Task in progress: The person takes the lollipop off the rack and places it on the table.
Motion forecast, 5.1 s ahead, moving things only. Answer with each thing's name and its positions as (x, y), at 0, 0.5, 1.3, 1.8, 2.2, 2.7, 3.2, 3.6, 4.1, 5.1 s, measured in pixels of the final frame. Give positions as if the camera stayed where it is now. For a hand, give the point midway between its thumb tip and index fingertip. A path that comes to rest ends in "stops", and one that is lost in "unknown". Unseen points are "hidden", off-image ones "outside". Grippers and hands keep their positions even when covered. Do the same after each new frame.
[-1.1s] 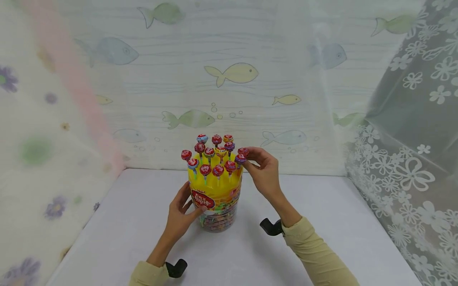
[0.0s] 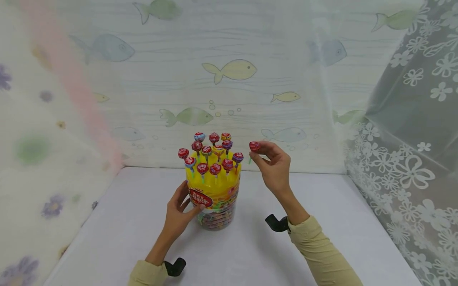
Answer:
red lollipop with green stick: (254, 149) (259, 159) (264, 178) (263, 189) (262, 195) (262, 201) (262, 205) stops
right hand: (251, 150) (255, 160) (260, 179) (259, 191) (259, 197) (260, 204) (261, 207) (265, 206) (262, 175) (240, 161)

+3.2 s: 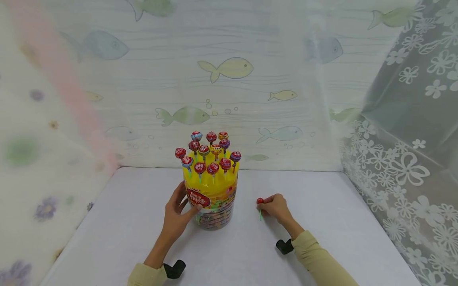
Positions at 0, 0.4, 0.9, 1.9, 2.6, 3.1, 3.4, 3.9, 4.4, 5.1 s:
purple lollipop with red stick: (235, 158) (235, 158) (235, 158) (235, 158) (234, 159) (235, 158) (238, 155) (252, 158) (264, 170) (268, 186)
right hand: (259, 205) (263, 204) (260, 174) (237, 160) (233, 159) (231, 160) (235, 156) (247, 160) (259, 172) (264, 188)

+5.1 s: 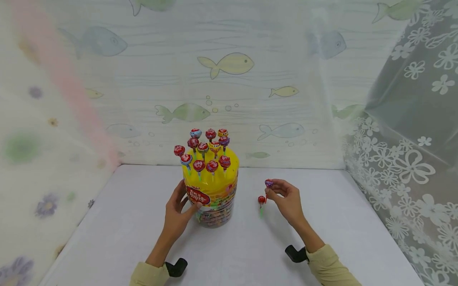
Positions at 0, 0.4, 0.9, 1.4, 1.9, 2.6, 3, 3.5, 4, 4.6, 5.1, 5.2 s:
purple lollipop with red stick: (269, 184) (270, 195) (269, 201) (269, 201) (269, 202) stops
right hand: (265, 186) (268, 196) (268, 203) (268, 204) (270, 204) (270, 204) (253, 192) (241, 170) (225, 162) stops

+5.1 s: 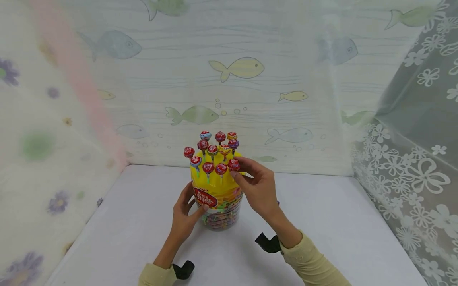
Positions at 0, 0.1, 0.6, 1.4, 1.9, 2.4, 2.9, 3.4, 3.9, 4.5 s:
red lollipop with yellow stick: (234, 167) (234, 166) (235, 165) (249, 164) (254, 170) (261, 179) (271, 185) (277, 193) (281, 198) (289, 202)
right hand: (231, 165) (230, 166) (231, 166) (245, 165) (250, 171) (258, 181) (268, 187) (273, 194) (277, 199) (284, 202)

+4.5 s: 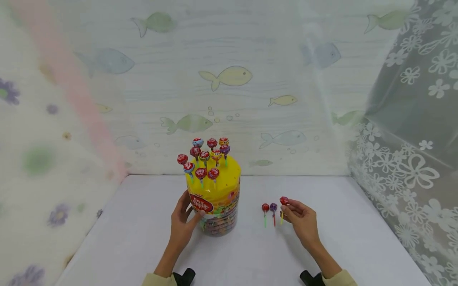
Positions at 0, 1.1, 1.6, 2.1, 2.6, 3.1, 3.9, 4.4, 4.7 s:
right hand: (281, 205) (285, 209) (280, 210) (280, 211) (280, 214) (262, 197) (237, 152) (230, 148) (228, 149)

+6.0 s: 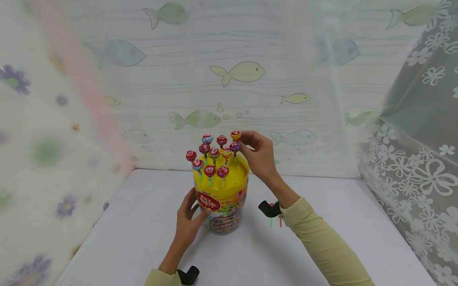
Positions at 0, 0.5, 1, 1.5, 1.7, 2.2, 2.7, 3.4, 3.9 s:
yellow-orange lollipop with red stick: (235, 137) (248, 133) (267, 145) (281, 160) (281, 170) (278, 190) (281, 196) (290, 205) (297, 207)
right hand: (235, 139) (245, 136) (265, 147) (277, 163) (279, 173) (276, 193) (278, 199) (289, 207) (296, 210)

